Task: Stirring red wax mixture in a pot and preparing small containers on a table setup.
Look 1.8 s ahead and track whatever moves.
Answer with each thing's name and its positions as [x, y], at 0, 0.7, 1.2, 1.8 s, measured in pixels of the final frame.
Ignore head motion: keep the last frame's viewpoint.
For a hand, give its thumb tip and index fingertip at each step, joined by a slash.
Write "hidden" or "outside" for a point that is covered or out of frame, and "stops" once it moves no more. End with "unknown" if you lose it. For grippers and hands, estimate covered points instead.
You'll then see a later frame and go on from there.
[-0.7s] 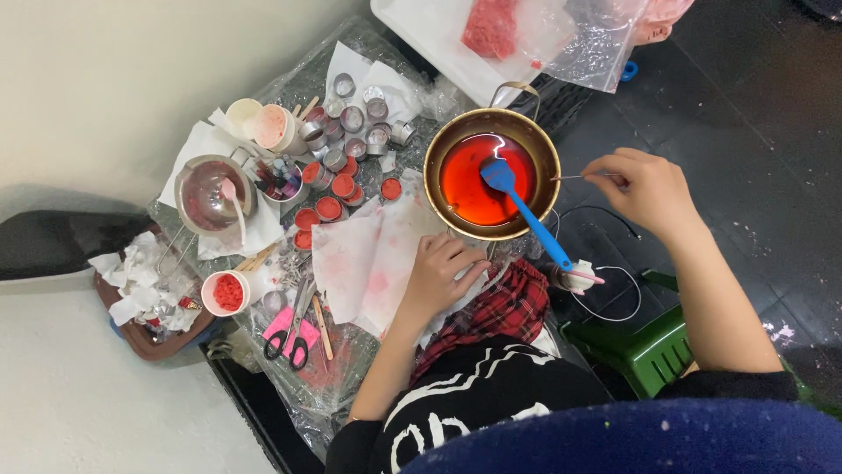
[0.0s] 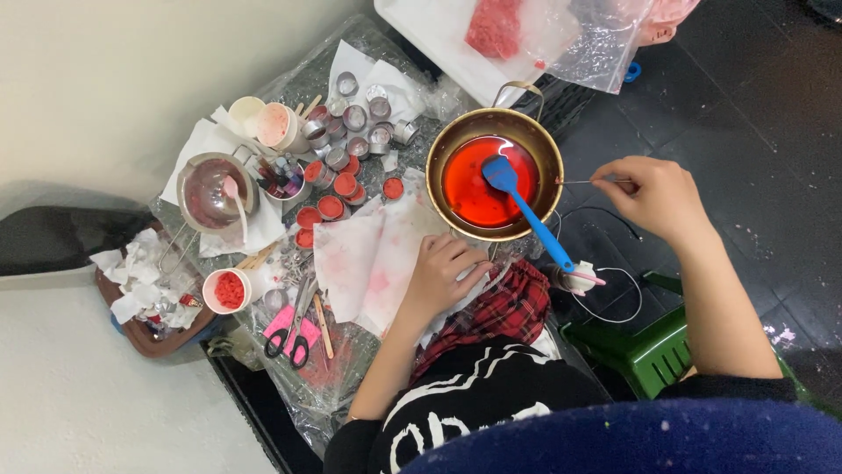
thin candle wick: [581, 182] [559, 197] [362, 236] [376, 251]
left hand: [489, 267]/[482, 259] [487, 274]/[483, 252] [377, 275]/[340, 252] [410, 296]/[404, 285]
right hand: [598, 187]/[599, 179] [582, 211]/[581, 200] [387, 248]/[379, 241] [401, 248]/[395, 249]

